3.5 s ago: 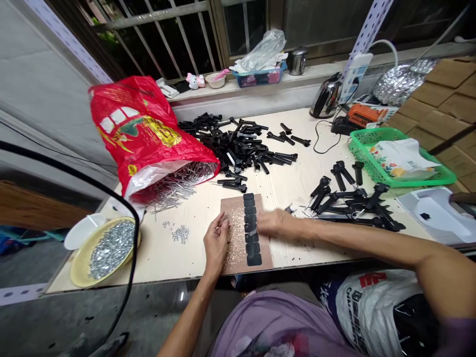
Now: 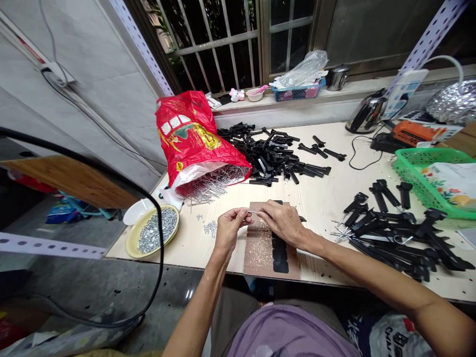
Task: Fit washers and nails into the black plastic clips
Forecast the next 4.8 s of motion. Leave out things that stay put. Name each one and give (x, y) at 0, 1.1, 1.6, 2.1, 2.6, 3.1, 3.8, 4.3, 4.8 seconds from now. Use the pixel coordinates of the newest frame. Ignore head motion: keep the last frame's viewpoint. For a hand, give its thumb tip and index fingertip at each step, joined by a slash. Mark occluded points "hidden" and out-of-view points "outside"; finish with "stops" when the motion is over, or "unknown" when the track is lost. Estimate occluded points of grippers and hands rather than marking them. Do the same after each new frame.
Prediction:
black plastic clip with nail: (296, 218) (306, 221) (306, 220) (321, 208) (322, 203) (323, 214) (322, 218) (326, 221) (329, 224)
left hand: (247, 210)/(249, 211) (256, 211)/(257, 215) (257, 213)/(258, 218) (255, 215)/(252, 207) (256, 215)/(253, 209) (257, 215)/(254, 209) (259, 217)/(256, 210) (280, 220)/(282, 225) (280, 218)/(281, 229)
right hand: (260, 213)/(260, 215) (266, 215)/(269, 217) (266, 215)/(269, 219) (289, 216)/(290, 222) (291, 227)/(292, 235) (291, 218)/(292, 220) (290, 231)/(292, 233) (289, 222)/(291, 224) (291, 222)/(291, 223)

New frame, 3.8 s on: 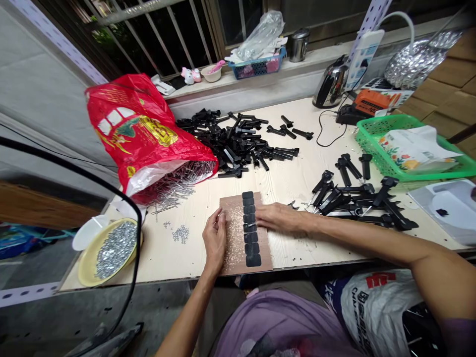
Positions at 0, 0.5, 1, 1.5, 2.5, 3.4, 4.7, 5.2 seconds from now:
black plastic clip with nail: (289, 207) (291, 211) (294, 214) (298, 220) (297, 221) (297, 217) (293, 221) (295, 199)
left hand: (224, 218)/(223, 209) (246, 219)/(249, 223) (244, 216)/(248, 227) (246, 216)/(247, 228) (245, 218)/(247, 220) (244, 216)/(246, 220) (247, 218)/(248, 217) unknown
right hand: (258, 226)/(261, 228) (255, 218)/(259, 219) (256, 218)/(259, 219) (258, 220)/(258, 220) (257, 218)/(259, 220) (255, 218)/(250, 216) (256, 220)/(256, 220) (261, 204)/(262, 205)

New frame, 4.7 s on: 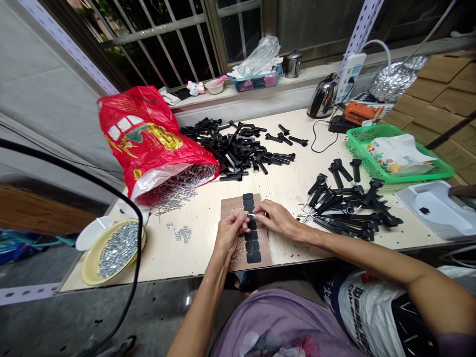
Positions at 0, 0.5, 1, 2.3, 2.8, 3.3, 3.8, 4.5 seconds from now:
black plastic clip with nail: (290, 217) (292, 198) hidden hidden hidden hidden hidden hidden
black plastic clip with nail: hidden hidden hidden (218, 175) (241, 185) (238, 218) (246, 220) (265, 218)
right hand: (256, 216)/(256, 217) (261, 203)/(261, 205) unknown

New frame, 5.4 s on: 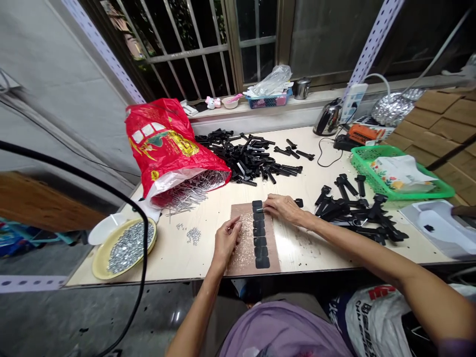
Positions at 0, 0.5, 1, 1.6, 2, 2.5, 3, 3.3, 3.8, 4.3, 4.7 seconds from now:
black plastic clip with nail: (296, 203) (296, 219) (298, 214) (323, 220) (322, 224) (313, 237) hidden hidden hidden hidden hidden
bunch of black clips with nails: hidden hidden hidden (342, 208) (342, 208) (342, 208) (342, 208) (338, 197) (327, 195) (322, 198) (315, 186)
bunch of black clips with nails: hidden hidden hidden (378, 234) (378, 234) (378, 234) (378, 234) (364, 221) (348, 216) (352, 211) (385, 206)
left hand: (241, 223)/(239, 216) (240, 222)/(238, 217) (240, 222)/(239, 217) (241, 221)/(240, 216) (239, 222)/(240, 218) (241, 221)/(241, 217) (332, 213)/(314, 194) (333, 210)/(320, 190) (310, 202)/(306, 199) (309, 208)/(306, 203) (304, 199)/(300, 200)
right hand: (266, 208)/(266, 211) (266, 224)/(274, 226) (269, 224)/(272, 230) (303, 217)/(299, 218) (307, 223)/(303, 224) (284, 233)/(280, 235) (436, 266)/(420, 253) (341, 240)/(340, 214) (335, 232)/(328, 214) (341, 223)/(331, 213) (363, 193)/(356, 188)

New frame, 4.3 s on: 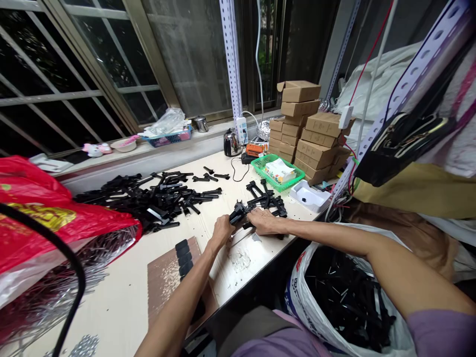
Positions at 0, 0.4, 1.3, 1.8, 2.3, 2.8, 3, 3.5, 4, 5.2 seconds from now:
bunch of black clips with nails: (237, 214) (222, 208) hidden hidden hidden hidden hidden hidden hidden hidden
bunch of black clips with nails: (259, 215) (270, 203) hidden hidden hidden hidden hidden hidden hidden hidden
small bunch of black clips with nails: hidden hidden (274, 201) (262, 198) (262, 197) (335, 212) (358, 270) hidden hidden hidden
black plastic clip with nail: hidden hidden hidden (271, 211) (271, 211) (275, 211) (274, 213) (228, 224) (231, 234) hidden
left hand: (235, 227)/(232, 223) (225, 222)/(222, 224) (299, 236)/(290, 216) (266, 219)/(254, 202) (262, 217)/(257, 209) (258, 220)/(259, 223) (257, 221)/(259, 224) (234, 247)/(233, 254) (233, 256)/(236, 265) (328, 292)/(326, 279)
right hand: (259, 228)/(250, 222) (259, 198)/(255, 196) (307, 217)/(298, 207) (267, 205)/(257, 194) (264, 203)/(259, 195) (327, 218)/(311, 206) (361, 249)/(333, 226) (242, 189)/(233, 186) (250, 190)/(257, 183) unknown

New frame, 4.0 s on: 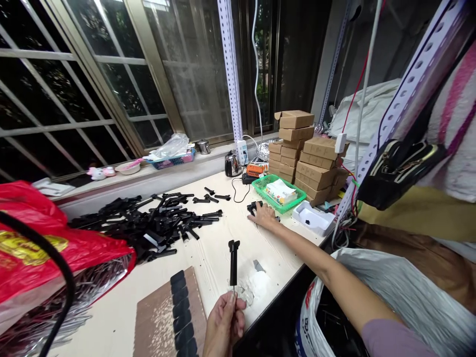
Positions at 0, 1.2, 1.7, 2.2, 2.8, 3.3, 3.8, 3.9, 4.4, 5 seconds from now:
handful of black plastic clips: hidden hidden hidden hidden (136, 285) (113, 308) (127, 297) (135, 292) (114, 289) (124, 294)
left hand: (236, 292)/(239, 303) (349, 342)/(344, 323) outside (185, 319)/(196, 308) (131, 286)/(143, 283) (120, 288)/(137, 284) (129, 284)/(140, 277) (133, 283)/(141, 278) (131, 285)/(131, 283) (139, 287)/(145, 274)

